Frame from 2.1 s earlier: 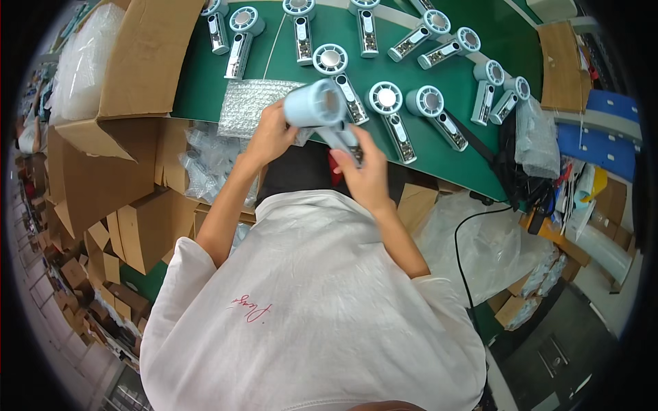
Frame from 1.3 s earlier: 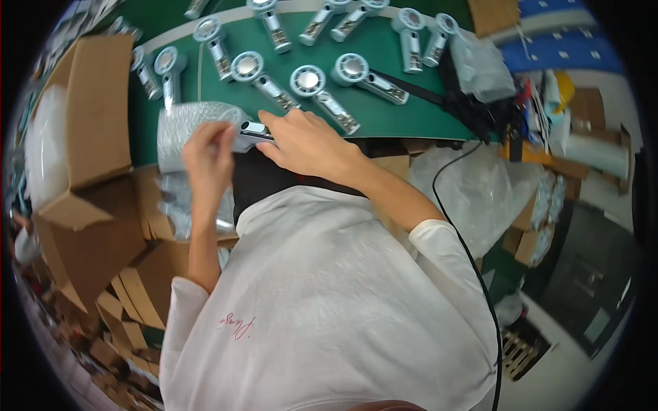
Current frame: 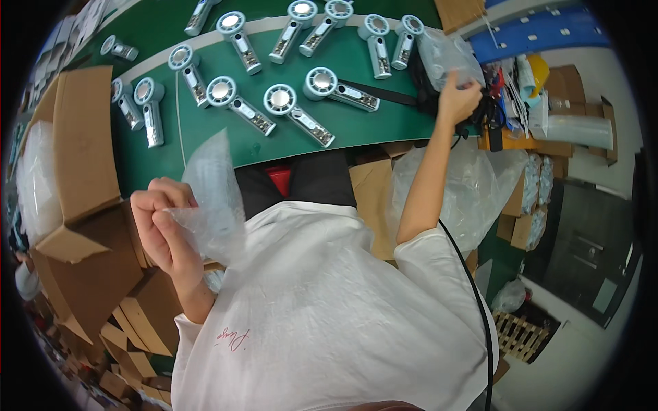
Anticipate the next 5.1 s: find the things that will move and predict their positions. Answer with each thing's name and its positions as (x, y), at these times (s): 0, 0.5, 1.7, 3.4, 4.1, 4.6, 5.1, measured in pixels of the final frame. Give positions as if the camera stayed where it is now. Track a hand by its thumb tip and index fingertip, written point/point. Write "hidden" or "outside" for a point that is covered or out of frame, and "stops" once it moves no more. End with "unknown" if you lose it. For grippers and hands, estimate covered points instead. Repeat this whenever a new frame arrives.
light blue handheld fan: (214, 195) (178, 233) hidden hidden hidden hidden hidden
bubble wrap bag: (213, 200) (181, 236) hidden hidden hidden hidden hidden
bunch of bubble-wrapped fans: (449, 59) (484, 61) hidden hidden hidden hidden hidden
light blue handheld fan: (237, 104) (237, 104) (237, 104) (237, 97) (213, 71) stops
stack of bubble wrap bags: hidden hidden hidden hidden (197, 174) (197, 148) (197, 160)
light blue handheld fan: (200, 14) (200, 14) (200, 14) (200, 14) (200, 14) (200, 14) outside
left hand: (166, 201)/(172, 212) (247, 239)/(218, 229) (130, 313)/(125, 316) unknown
right hand: (457, 76)/(474, 82) (512, 61)/(508, 54) (279, 182)/(273, 181) (261, 143)/(248, 116) (226, 169)/(220, 109) (234, 157)/(242, 122) (416, 8)/outside

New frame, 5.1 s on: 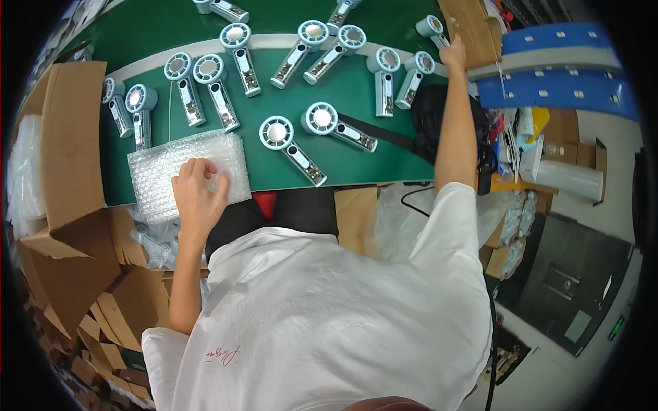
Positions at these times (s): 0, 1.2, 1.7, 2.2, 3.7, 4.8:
stack of bubble wrap bags: (188, 175) (200, 190) (200, 175) (192, 168) (197, 164) (197, 164)
light blue handheld fan: (435, 33) (452, 57) (452, 57) (452, 57) (289, 159) (244, 160)
left hand: (233, 172)/(213, 174) (196, 188)/(190, 169) (173, 200)/(181, 192) (246, 180)/(226, 168) (225, 177)/(218, 174) (230, 161)/(241, 141)
right hand: (440, 42)/(452, 35) (218, 204)/(219, 173) (227, 179)/(248, 137) (312, 133)/(311, 111) (304, 199)/(298, 174) (282, 187)/(280, 153)

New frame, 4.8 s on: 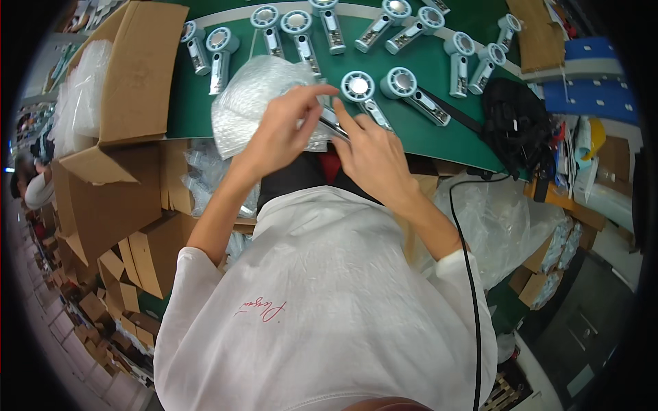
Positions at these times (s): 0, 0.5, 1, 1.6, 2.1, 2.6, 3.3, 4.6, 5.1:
light blue handheld fan: (314, 111) (440, 83) (538, 97) (528, 114) stops
bubble wrap bag: (262, 98) (421, 72) (537, 97) (528, 114) stops
light blue handheld fan: (508, 31) (508, 31) (508, 31) (508, 31) (510, 29) (486, 98) (387, 133) (366, 123) (321, 100)
left hand: (301, 107)/(315, 88) (433, 101)/(466, 88) (302, 158)/(323, 111) (271, 149)/(268, 118) (296, 121)/(286, 118) (288, 121)/(280, 124) (288, 118)/(283, 122) (293, 121)/(286, 125) (288, 119)/(285, 122)
right hand: (348, 141)/(350, 107) (447, 121)/(430, 95) (559, 102)/(560, 107) (539, 65)/(541, 63) (506, 37)/(520, 39) (457, 112)/(478, 100) (393, 155)/(369, 134) (352, 152)/(356, 121) (305, 134)/(316, 100)

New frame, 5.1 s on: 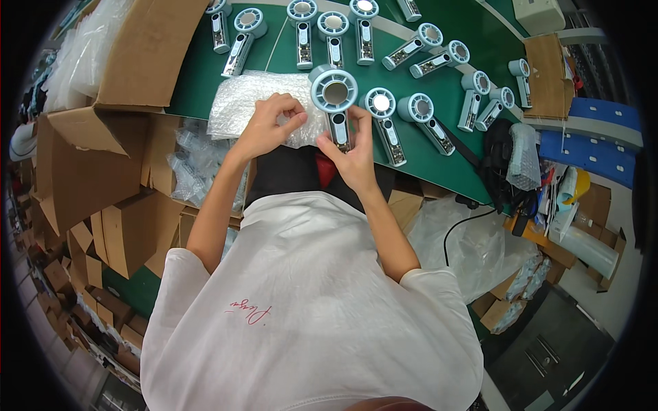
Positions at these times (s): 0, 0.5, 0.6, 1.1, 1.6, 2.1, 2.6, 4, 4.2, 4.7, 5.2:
light blue handheld fan: (335, 105) (323, 115) (323, 113) (439, 104) (555, 148) (526, 129) (507, 129) stops
bubble wrap bag: (257, 105) (267, 103) (263, 99) (431, 84) (557, 150) (527, 129) (507, 129) stops
light blue handheld fan: (521, 80) (521, 80) (521, 80) (521, 80) (521, 80) (521, 80) (527, 83) (328, 113) (332, 107) (409, 93) (481, 158)
bubble wrap bag: hidden hidden hidden hidden hidden hidden (276, 102) (264, 105) (264, 97) (400, 71) (482, 158)
left hand: (302, 118)/(297, 120) (294, 90)/(293, 97) (302, 92)/(299, 98) (425, 115)/(425, 115) (357, 116)/(344, 115) (304, 115)/(292, 116) (294, 121)/(286, 124) (293, 100)/(289, 106) (317, 99)/(315, 99) (417, 148)/(415, 149) (486, 142)/(479, 148)
right hand: (320, 138)/(337, 106) (333, 147)/(336, 120) (335, 146)/(336, 117) (457, 143)/(434, 103) (566, 149)/(568, 142) (516, 153)/(521, 149) (520, 94)/(527, 99) (346, 145)/(350, 116) (353, 144)/(354, 109) (439, 130)/(418, 113) (493, 134)/(503, 122)

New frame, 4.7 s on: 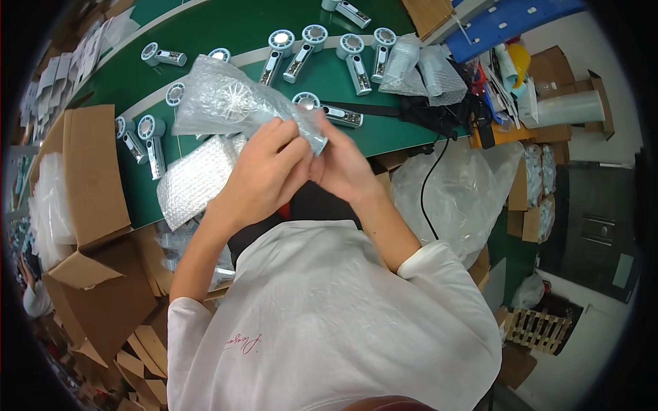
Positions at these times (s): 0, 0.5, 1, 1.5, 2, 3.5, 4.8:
light blue handheld fan: (262, 111) (347, 115) (426, 54) stops
bubble wrap bag: (239, 103) (347, 115) (427, 54) stops
light blue handheld fan: (347, 9) (347, 9) (347, 9) (367, 6) (349, 88) (236, 140) (439, 64)
bubble wrap bag: hidden hidden hidden (198, 184) (196, 186) (208, 129) (447, 69)
left hand: (293, 149)/(290, 151) (337, 100)/(339, 109) (231, 169)/(224, 171) (228, 181)/(222, 184) (216, 171)/(212, 181) (247, 156)/(248, 162) (229, 179)/(223, 184)
right hand: (319, 116)/(296, 115) (355, 84)/(361, 66) (422, 71)/(435, 73) (381, 14)/(386, 6) (362, 78)/(369, 52) (278, 123)/(254, 135) (454, 80)/(458, 75)

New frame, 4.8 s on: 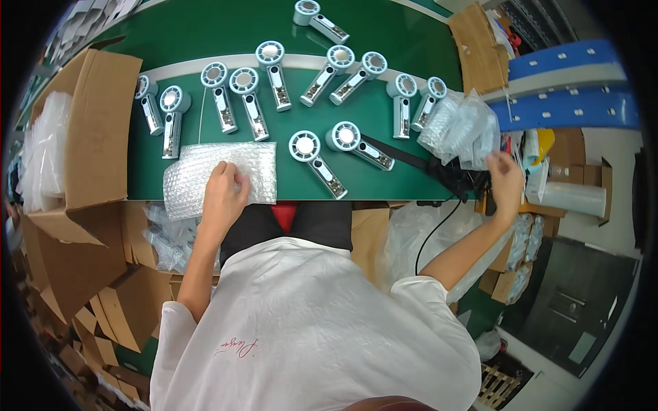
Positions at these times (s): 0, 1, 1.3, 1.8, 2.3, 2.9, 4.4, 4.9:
light blue handheld fan: (319, 20) (256, 199) (241, 182) (243, 178) (294, 191) (423, 149) (442, 105) (351, 125)
bubble wrap bag: hidden (199, 175) (205, 177) (197, 182) (249, 146) (445, 170) (438, 102) (361, 139)
bunch of bubble-wrapped fans: hidden (462, 129) (462, 129) (462, 129) (462, 129) (462, 129) (499, 141) (529, 174)
left hand: (243, 179)/(236, 183) (237, 179)/(235, 176) (228, 182)/(231, 177) (225, 162)/(226, 168) (278, 220)/(279, 224) (473, 88)/(457, 107) (485, 96)/(483, 93) (421, 79)/(422, 82)
right hand: (486, 152)/(491, 147) (284, 193)/(282, 171) (264, 202)/(258, 174) (275, 191)/(267, 159) (322, 188)/(290, 171) (465, 168)/(495, 159) (519, 143)/(521, 139) (569, 190)/(581, 178)

